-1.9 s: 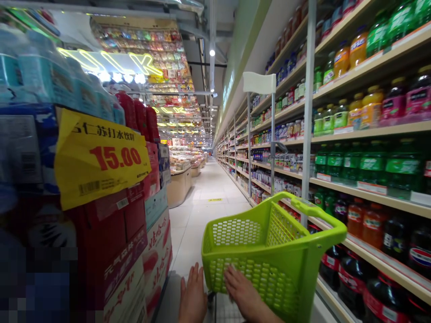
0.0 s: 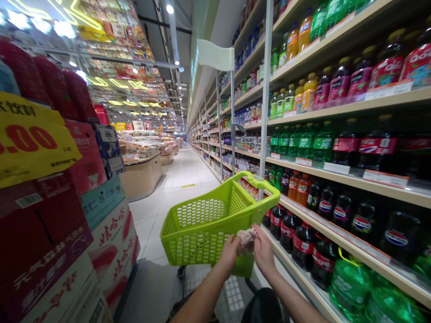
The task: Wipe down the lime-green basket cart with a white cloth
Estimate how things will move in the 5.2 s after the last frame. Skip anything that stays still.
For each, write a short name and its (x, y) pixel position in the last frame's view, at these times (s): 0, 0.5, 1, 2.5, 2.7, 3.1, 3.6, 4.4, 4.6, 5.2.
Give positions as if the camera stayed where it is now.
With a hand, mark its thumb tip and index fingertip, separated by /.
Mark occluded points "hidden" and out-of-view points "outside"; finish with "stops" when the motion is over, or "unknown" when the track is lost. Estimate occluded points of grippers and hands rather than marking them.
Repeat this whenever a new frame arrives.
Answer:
white cloth: (246, 240) (279, 194) (264, 194) (178, 244) (192, 229) (213, 225) (259, 200) (255, 205) (263, 206) (240, 218)
left hand: (239, 238)/(240, 234) (235, 234)/(231, 223) (207, 250)/(207, 230) (163, 275)/(164, 252) (178, 258)/(178, 236) (202, 249)/(203, 227) (204, 247)/(205, 225) (203, 258)/(206, 229) (206, 258)/(207, 229) (205, 262)/(208, 233)
right hand: (257, 237)/(251, 223) (278, 206)/(274, 196) (269, 212)/(261, 202) (183, 252)/(176, 247) (200, 231)/(193, 226) (216, 232)/(211, 221) (260, 207)/(253, 201) (262, 212)/(253, 205) (268, 214)/(258, 206) (248, 225)/(238, 217)

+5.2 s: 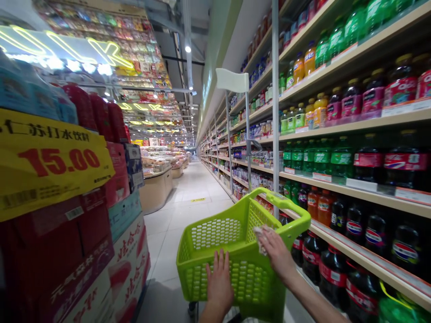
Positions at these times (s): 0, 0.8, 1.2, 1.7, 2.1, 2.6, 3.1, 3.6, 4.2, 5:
lime-green basket cart: (237, 249) (240, 246) (239, 245) (239, 250) (242, 252) stops
white cloth: (261, 238) (236, 238) (246, 264) (236, 247) (213, 255) (197, 256) (224, 253) (223, 253) (216, 253) (206, 253)
left hand: (225, 288)/(227, 253) (241, 253)/(240, 235) (238, 248)/(242, 241) (229, 254)/(237, 241) (206, 264)/(215, 247) (190, 269)/(197, 248) (210, 267)/(220, 248) (213, 266)/(223, 247) (219, 265)/(228, 246) (200, 269)/(207, 248)
right hand: (269, 246)/(258, 237) (244, 256)/(238, 236) (264, 242)/(255, 232) (262, 248)/(256, 236) (263, 250)/(257, 239) (264, 251)/(257, 240) (265, 251)/(259, 240) (264, 252)/(257, 240) stops

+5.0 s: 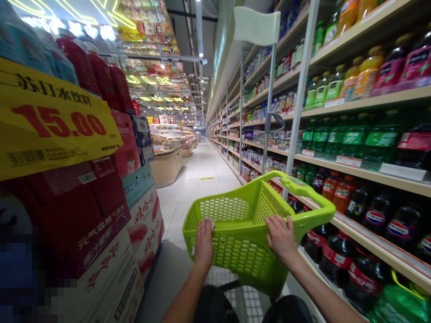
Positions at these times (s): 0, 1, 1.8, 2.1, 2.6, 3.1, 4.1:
white cloth: (211, 225) (194, 226) (209, 244) (200, 226) (204, 224) (227, 226) (288, 211)
left hand: (206, 238)/(213, 220) (191, 240)/(196, 222) (217, 238)/(227, 224) (196, 240)/(202, 222) (199, 242)/(206, 222) (213, 249)/(216, 224) (215, 249)/(219, 224)
right hand: (269, 232)/(264, 219) (270, 233)/(265, 218) (270, 232)/(264, 219) (269, 232)/(263, 219) (269, 232)/(262, 218) (229, 238)/(223, 225) (291, 218)/(284, 209)

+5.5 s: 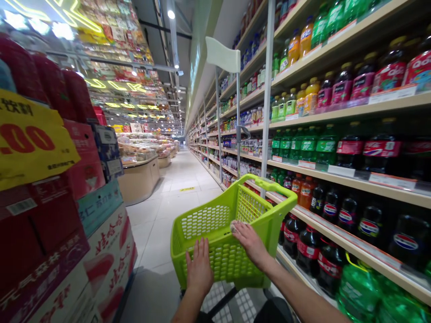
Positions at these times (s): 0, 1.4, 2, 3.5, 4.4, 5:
white cloth: (235, 228) (252, 220) (260, 212) (263, 201) (258, 213) (263, 208)
left hand: (203, 269)/(205, 239) (204, 269)/(206, 239) (204, 269)/(206, 239) (220, 234)/(216, 225) (199, 266)/(201, 238) (200, 266)/(201, 238)
right hand: (244, 233)/(234, 228) (260, 222)/(249, 218) (272, 222)/(260, 215) (270, 210)/(260, 201) (270, 215)/(258, 206) (270, 217)/(258, 206)

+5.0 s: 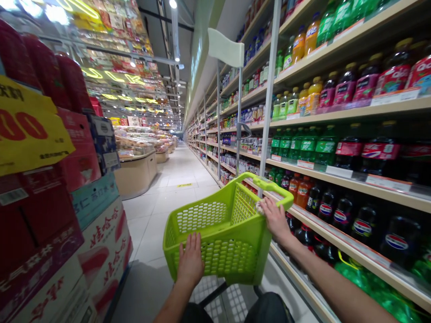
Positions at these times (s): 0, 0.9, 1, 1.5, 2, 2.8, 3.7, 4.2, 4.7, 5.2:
lime-green basket cart: (221, 229) (223, 230) (224, 229) (225, 229) (223, 228) (224, 228) (228, 229) (230, 230) (229, 230) (225, 226)
white cloth: (261, 206) (241, 221) (244, 220) (258, 211) (252, 218) (273, 210) (212, 235) (187, 251) (216, 254) (231, 243)
left hand: (197, 262)/(198, 234) (199, 262)/(200, 235) (199, 263)/(200, 235) (201, 262)/(201, 235) (200, 262)/(201, 235) (201, 261)/(201, 234) (181, 273)/(182, 244) (168, 277)/(170, 250) (184, 271)/(185, 243) (207, 262)/(207, 236)
right hand: (267, 215)/(256, 204) (248, 229)/(236, 220) (252, 227)/(241, 217) (262, 221)/(250, 211) (261, 230)/(249, 222) (279, 226)/(271, 210) (221, 250)/(210, 241) (185, 273)/(178, 265) (217, 263)/(207, 257) (236, 254)/(224, 245)

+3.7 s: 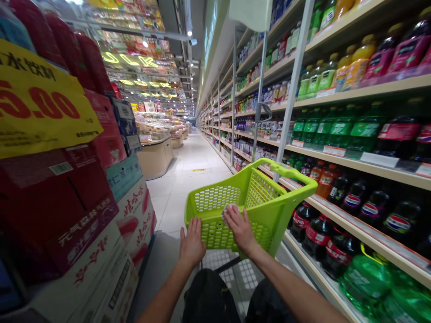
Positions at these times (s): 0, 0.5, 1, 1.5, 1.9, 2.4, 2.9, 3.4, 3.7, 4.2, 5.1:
lime-green basket cart: (242, 211) (245, 212) (244, 212) (240, 208) (240, 208) (239, 209) (237, 211) (234, 212) (236, 212) (236, 212) (232, 206)
white cloth: (227, 214) (204, 226) (231, 232) (246, 224) (267, 215) (292, 193) (309, 178) (286, 187) (292, 187) (275, 193) (236, 211)
left hand: (199, 244)/(200, 220) (188, 246)/(189, 224) (202, 242)/(202, 220) (222, 238)/(223, 215) (235, 236)/(235, 213) (233, 234)/(232, 212) (218, 234)/(219, 212) (217, 238)/(218, 213) (215, 238)/(216, 213) (208, 237)/(209, 213) (227, 249)/(221, 223)
right hand: (235, 229)/(226, 220) (202, 244)/(197, 237) (231, 240)/(222, 233) (251, 234)/(239, 225) (273, 228)/(262, 217) (297, 213)/(289, 199) (306, 186)/(296, 177) (290, 197)/(281, 190) (292, 197)/(284, 188) (282, 201)/(272, 192) (243, 216)/(235, 210)

